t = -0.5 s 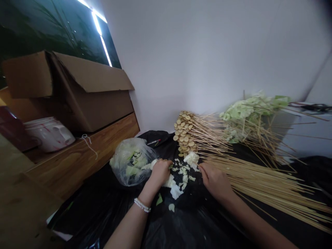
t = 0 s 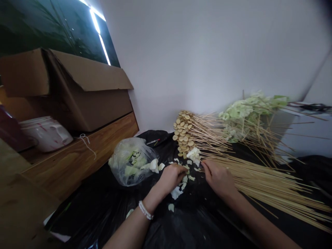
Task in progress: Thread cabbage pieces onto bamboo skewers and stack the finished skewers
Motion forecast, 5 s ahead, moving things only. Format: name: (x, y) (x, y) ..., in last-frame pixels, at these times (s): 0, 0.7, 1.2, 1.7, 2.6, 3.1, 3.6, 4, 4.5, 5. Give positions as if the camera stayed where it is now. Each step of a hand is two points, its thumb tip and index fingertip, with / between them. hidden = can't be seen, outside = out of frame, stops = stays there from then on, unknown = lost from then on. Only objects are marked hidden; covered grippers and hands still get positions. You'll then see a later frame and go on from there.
bamboo skewer with cabbage: (199, 160) (198, 161) (193, 166) (193, 167) (193, 167) (192, 168) (191, 169) (190, 167) (187, 166) (189, 165)
small green cabbage piece: (186, 168) (185, 169) (175, 156) (177, 155) (179, 158) (180, 157) (180, 158) (182, 158) (173, 150) (175, 150)
left hand: (185, 173)/(189, 172) (180, 177)/(189, 171) (174, 158)/(174, 153) (179, 159)/(176, 152) (178, 159)/(176, 156) (179, 160)/(177, 157) (179, 161)/(178, 159) (179, 160)/(178, 157) (174, 156)/(179, 154) (178, 157)/(181, 159)
right hand: (203, 164)/(202, 166) (202, 165)/(201, 169) (197, 169)/(196, 173) (196, 170)/(196, 175) (197, 171)/(195, 175) (197, 171)/(196, 177) (196, 172)/(195, 178) (193, 172)/(191, 173) (194, 171)/(192, 178) (197, 171)/(191, 172)

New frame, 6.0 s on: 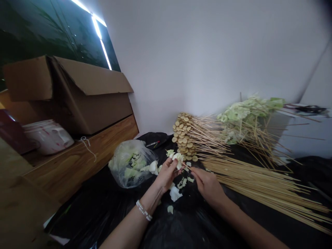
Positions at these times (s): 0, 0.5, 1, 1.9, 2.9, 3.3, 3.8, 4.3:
small green cabbage piece: (170, 153) (169, 152) (164, 150) (166, 150) (169, 147) (168, 151) (168, 151) (164, 142)
left hand: (177, 159)/(179, 160) (182, 165)/(184, 164) (173, 157)/(173, 155) (174, 158)/(176, 154) (176, 158)/(172, 152) (174, 156)/(173, 153) (178, 160)/(172, 154) (168, 153)/(165, 151)

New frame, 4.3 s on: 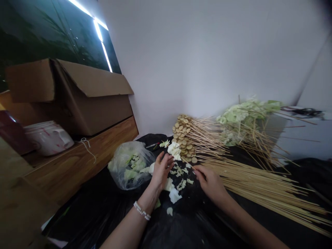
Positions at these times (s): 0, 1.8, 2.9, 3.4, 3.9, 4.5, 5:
bamboo skewer with cabbage: (187, 162) hidden (278, 113) stops
small green cabbage piece: (164, 144) hidden (267, 95) stops
bamboo skewer: hidden hidden (211, 175) (200, 169) (191, 168) stops
white cabbage piece: hidden (169, 181) (168, 182) (171, 166) (175, 161) (178, 162) (179, 164)
left hand: (168, 154)/(165, 152) (171, 157)/(170, 156) (170, 191)/(176, 176) (174, 172)/(174, 164) (171, 157)/(177, 158) (174, 159)/(179, 159) (175, 161)/(179, 162)

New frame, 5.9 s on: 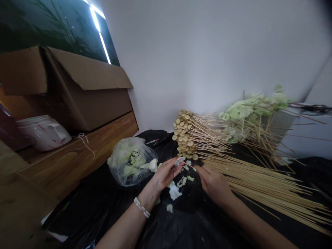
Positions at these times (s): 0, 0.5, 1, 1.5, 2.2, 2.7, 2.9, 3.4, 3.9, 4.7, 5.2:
bamboo skewer: (193, 167) (192, 168) (194, 166) (196, 164) (195, 170) (197, 163) (198, 163) (196, 165) (194, 167) stops
white cabbage piece: (180, 161) (186, 163) (184, 162) (186, 159) (180, 162) (186, 157) (188, 156) (185, 159) (184, 162) stops
pale cabbage leaf: (171, 185) (171, 185) (168, 181) (178, 165) (189, 170) (189, 169) (189, 168) (177, 166) (178, 166) (172, 161) (170, 161)
left hand: (176, 159)/(179, 158) (182, 162)/(184, 160) (166, 191)/(173, 178) (179, 165)/(178, 161) (188, 173)/(190, 167) (186, 170)/(188, 167) (185, 168)/(186, 166) (186, 169)/(184, 165) (189, 171)/(186, 167) (175, 157)/(175, 155) (179, 162)/(178, 159)
right hand: (199, 173)/(193, 168) (199, 174)/(192, 169) (200, 172)/(194, 167) (201, 169)/(196, 165) (193, 174)/(189, 172) (198, 168)/(198, 171) (200, 166)/(199, 169) (196, 169)/(196, 172) (195, 170)/(192, 171) stops

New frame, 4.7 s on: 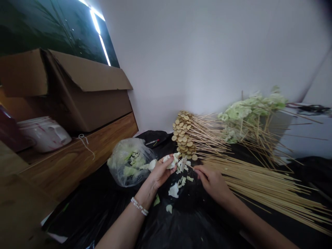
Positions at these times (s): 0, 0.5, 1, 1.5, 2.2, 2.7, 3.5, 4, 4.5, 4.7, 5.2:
bamboo skewer: (192, 167) (192, 169) (192, 169) (193, 167) (198, 161) (192, 168) (193, 165) (194, 163) (197, 163) (194, 165) (192, 166)
white cabbage piece: (183, 164) (183, 165) (181, 165) (184, 162) (189, 153) (183, 158) (184, 156) (185, 158) (186, 159) (183, 163) (181, 164)
pale cabbage leaf: (172, 161) (169, 161) (168, 161) (171, 162) (177, 166) (182, 167) (181, 169) (168, 160) stops
left hand: (174, 158)/(174, 156) (179, 163)/(178, 159) (177, 162)/(176, 160) (175, 159)/(177, 157) (181, 162)/(182, 161) (189, 170)/(188, 161) (186, 167)/(186, 165) (173, 158)/(170, 153) (169, 155)/(169, 152) (174, 158)/(171, 150) (176, 159)/(175, 155)
right hand: (197, 170)/(191, 171) (196, 172)/(192, 173) (196, 172)/(191, 173) (198, 170)/(192, 171) (203, 166)/(199, 164) (187, 179)/(189, 175) (194, 173)/(191, 171) (200, 169)/(195, 165) (203, 166)/(197, 163) (200, 169)/(194, 166) (200, 171)/(193, 167)

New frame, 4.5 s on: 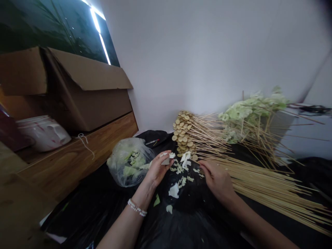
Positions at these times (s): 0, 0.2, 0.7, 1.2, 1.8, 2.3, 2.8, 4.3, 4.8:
bamboo skewer: (197, 163) (195, 165) (193, 166) (192, 167) (192, 167) (191, 169) (195, 164) (192, 171) (193, 170)
white cabbage piece: (186, 159) (183, 163) (181, 164) (182, 164) (185, 163) (183, 164) (186, 160) (183, 167) (184, 167)
pale cabbage leaf: (168, 159) (168, 158) (168, 159) (167, 160) (174, 163) (173, 161) (169, 160) (174, 158) (177, 159)
left hand: (170, 155)/(170, 151) (175, 158)/(171, 150) (176, 159)/(176, 155) (177, 162)/(175, 159) (181, 163)/(179, 158) (181, 163)/(178, 159) (168, 156)/(172, 153) (178, 158)/(178, 151) (179, 159)/(181, 153)
right hand: (203, 166)/(198, 163) (201, 169)/(194, 166) (200, 171)/(193, 167) (200, 172)/(193, 168) (199, 173)/(192, 169) (198, 174)/(191, 171) (200, 170)/(195, 167) (198, 175)/(193, 178) (198, 174)/(194, 177)

